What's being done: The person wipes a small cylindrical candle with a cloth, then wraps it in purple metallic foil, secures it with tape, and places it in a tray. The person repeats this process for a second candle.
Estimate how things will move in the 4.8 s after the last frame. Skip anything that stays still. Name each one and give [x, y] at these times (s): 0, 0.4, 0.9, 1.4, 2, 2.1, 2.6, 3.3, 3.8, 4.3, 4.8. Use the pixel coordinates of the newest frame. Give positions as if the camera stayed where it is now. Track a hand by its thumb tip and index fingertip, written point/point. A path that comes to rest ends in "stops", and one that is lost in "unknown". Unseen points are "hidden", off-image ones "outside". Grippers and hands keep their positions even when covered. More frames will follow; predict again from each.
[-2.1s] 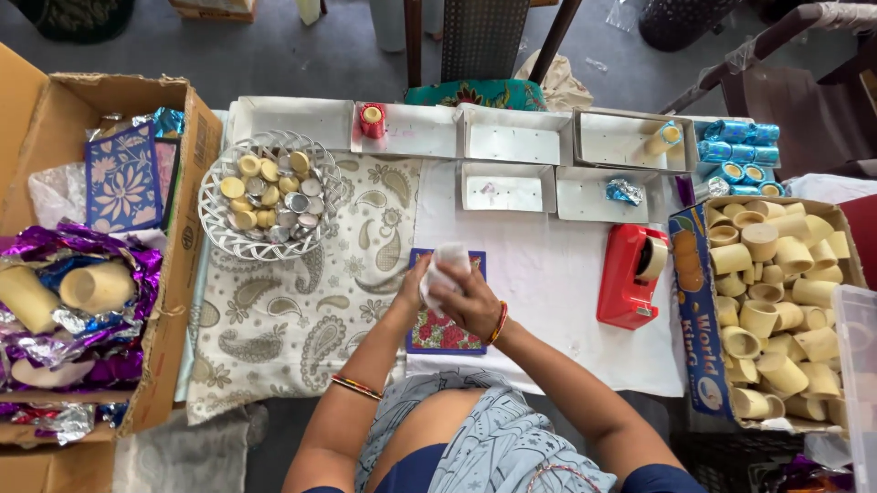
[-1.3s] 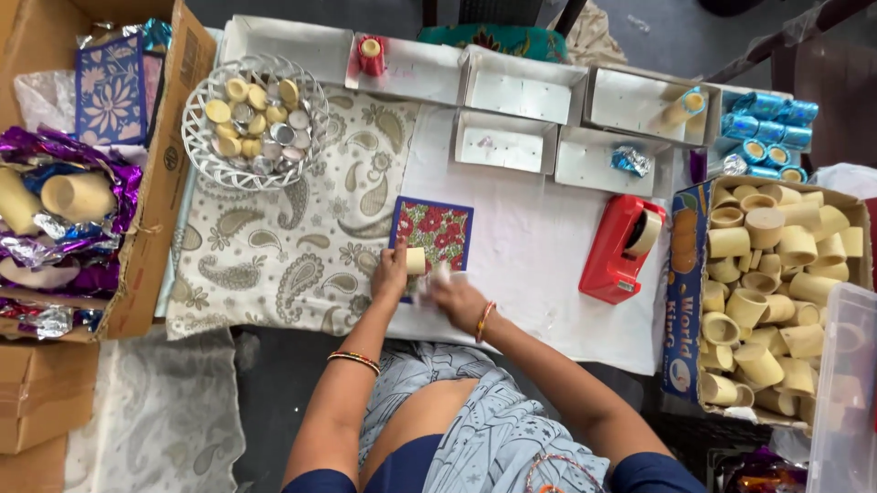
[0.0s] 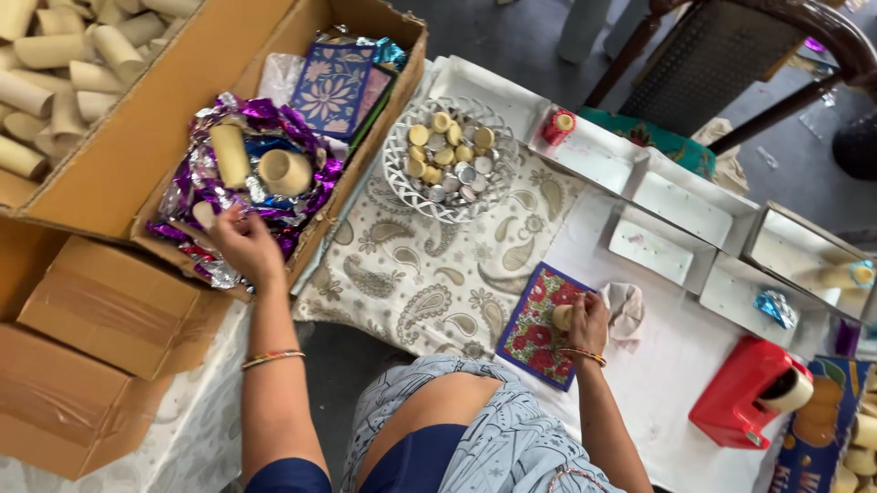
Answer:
red foil piece: [196, 253] [268, 250] [359, 245] [451, 240] [467, 262] [467, 260] [405, 311] hidden hidden hidden hidden
purple metallic foil sheet: hidden hidden hidden hidden hidden hidden hidden [251, 246] [451, 230] [426, 249] [419, 328]
blue and purple foil bunch: hidden hidden hidden hidden hidden hidden hidden hidden [419, 297] [520, 307] [483, 305]
left hand: [252, 213]/[237, 207] [208, 207]/[203, 219] [219, 249]/[215, 246] [444, 222]/[453, 218] [450, 249]/[443, 252] [445, 256]/[451, 258] [375, 307]/[386, 301] [229, 244]/[212, 251] [437, 205]/[435, 217] [388, 196]/[396, 211] [478, 270]/[479, 246]
right hand: [575, 295]/[588, 292] [577, 286]/[593, 286] [565, 285]/[594, 278] [474, 249]/[475, 230] [481, 266]/[479, 255] [477, 262]/[477, 250] [492, 244]/[493, 239] [499, 252]/[500, 254] [434, 264]/[449, 227] [525, 294]/[532, 274] [499, 279]/[506, 255]

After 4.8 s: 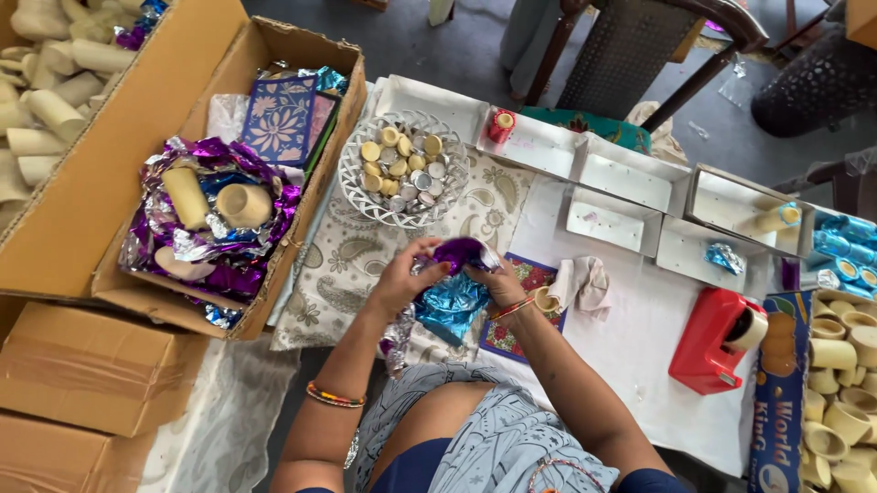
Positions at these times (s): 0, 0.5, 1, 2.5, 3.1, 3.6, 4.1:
small cream cylindrical candle: [545, 300] [545, 300] [545, 300] [545, 300] [545, 300] [610, 279] [593, 289]
white wiping cloth: [584, 286] [584, 286] [584, 286] [584, 286] [597, 262] stops
purple metallic foil sheet: [399, 333] [378, 279] [176, 321] [475, 257] [490, 251] [540, 303] [540, 312]
blue and purple foil bunch: [452, 292] [437, 261] [299, 281] [237, 304] stops
left hand: [445, 266]/[442, 244] [318, 238]/[319, 240] [225, 303]/[226, 290] [457, 262]/[450, 232] [465, 271]/[476, 241] [546, 347]/[544, 321] [530, 347]/[546, 323]
right hand: [467, 272]/[469, 249] [448, 269]/[448, 247] [328, 279]/[316, 264] [530, 279]/[526, 269] [573, 290]/[573, 281] [593, 282]/[619, 272] [581, 294]/[588, 280]

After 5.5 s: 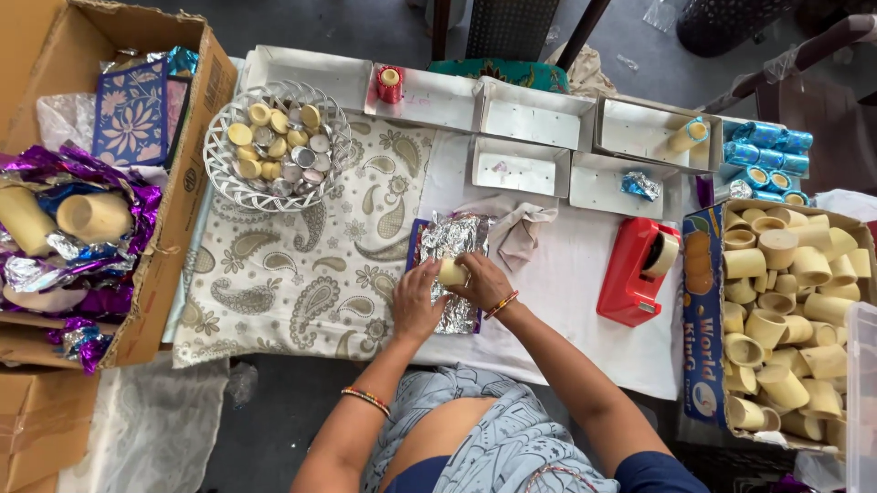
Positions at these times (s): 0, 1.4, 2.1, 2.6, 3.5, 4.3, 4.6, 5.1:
left hand: [447, 296]/[436, 261] [439, 256]/[428, 246] [436, 252]/[422, 244] [429, 238]/[419, 238] [449, 290]/[451, 268] [444, 298]/[449, 264] [447, 295]/[448, 260] [445, 277]/[443, 254]
right hand: [449, 291]/[459, 264] [455, 254]/[466, 250] [454, 272]/[444, 257] [448, 277]/[441, 255] [454, 292]/[454, 251] [500, 255]/[508, 250] [460, 292]/[457, 267] [455, 266]/[456, 250]

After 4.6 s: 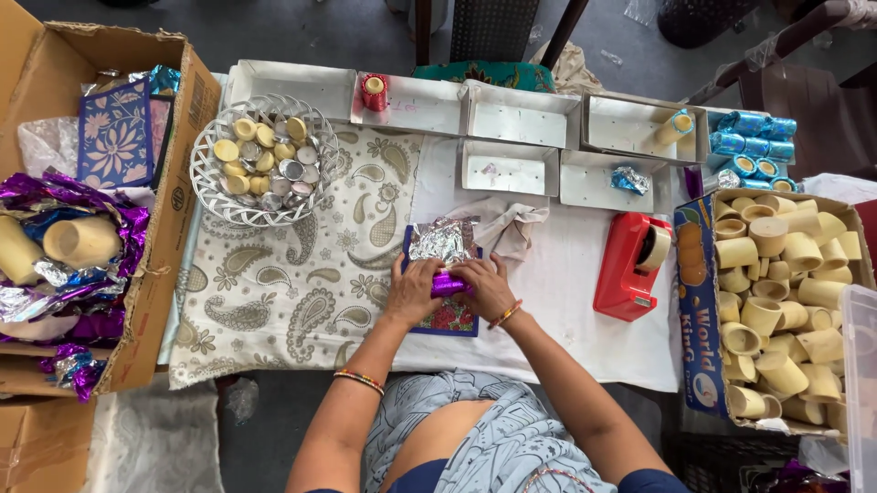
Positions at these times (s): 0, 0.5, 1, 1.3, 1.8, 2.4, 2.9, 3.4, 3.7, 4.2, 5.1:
purple metallic foil sheet: [444, 263] [441, 253] [443, 244] [443, 245] [449, 272] [445, 259] [450, 243] [453, 245] [451, 255] [449, 263] [456, 257]
left hand: [443, 300]/[441, 265] [440, 282]/[436, 259] [439, 268]/[435, 234] [450, 273]/[447, 237] [441, 297]/[451, 269] [448, 282]/[447, 242] [448, 259]/[451, 233] [447, 263]/[451, 225] [447, 275]/[445, 245] [449, 280]/[444, 252] [450, 274]/[440, 253]
right hand: [456, 296]/[451, 271] [449, 270]/[450, 254] [444, 247]/[446, 239] [449, 238]/[461, 225] [445, 256]/[450, 237] [454, 275]/[452, 261] [460, 250]/[461, 235] [461, 259]/[459, 228] [463, 274]/[455, 247] [456, 280]/[449, 248] [639, 292]/[640, 289]

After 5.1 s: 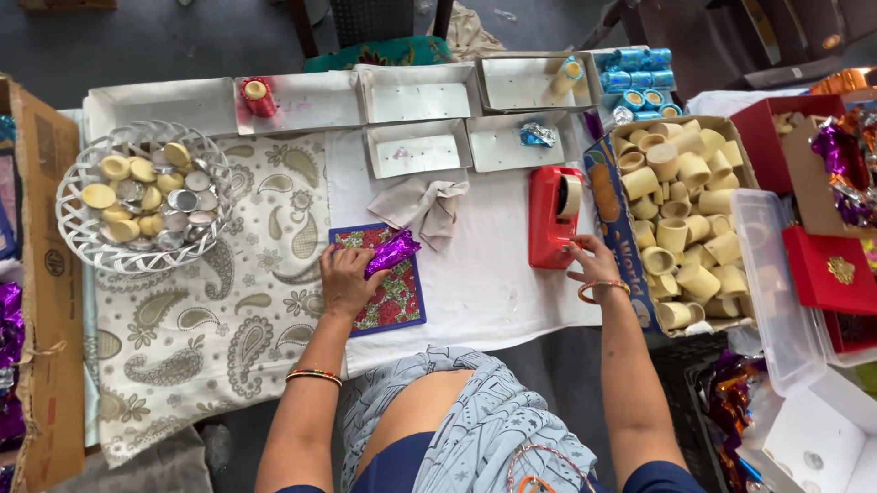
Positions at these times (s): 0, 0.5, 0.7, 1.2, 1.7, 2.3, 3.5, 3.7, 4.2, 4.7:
purple metallic foil sheet: [389, 253] [389, 251] [389, 251] [387, 251] [387, 251] [393, 253] [401, 257] [403, 276] [386, 263] [386, 280]
strip of clear tape: hidden [568, 229] [565, 244] [565, 249] [564, 257] [523, 270] hidden hidden hidden hidden
left hand: [387, 273]/[372, 253] [387, 271]/[370, 251] [386, 272]/[370, 252] [385, 272]/[368, 251] [384, 271]/[367, 252] [391, 274]/[375, 255] [396, 282]/[382, 261] [396, 289]/[396, 266] [410, 271]/[349, 238] [402, 289]/[360, 248]
right hand: [570, 245]/[571, 241] [580, 244]/[574, 238] [574, 248]/[571, 248] [569, 251]/[572, 253] [568, 256]/[586, 255] [524, 265]/[539, 261] [402, 275]/[423, 262] [402, 292]/[399, 244] [409, 294]/[408, 249] [401, 292]/[397, 286]

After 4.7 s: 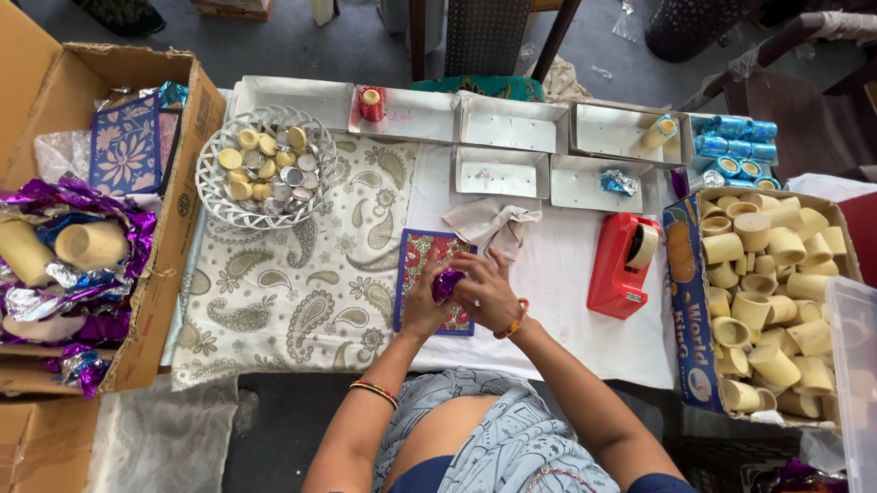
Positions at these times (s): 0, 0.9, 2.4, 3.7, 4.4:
left hand: [458, 298]/[431, 248] [445, 295]/[442, 259] [459, 297]/[433, 256] [452, 288]/[450, 279] [460, 302]/[454, 282]
right hand: [458, 298]/[456, 291] [456, 277]/[458, 268] [451, 290]/[453, 272] [461, 277]/[461, 276] [464, 282]/[461, 272]

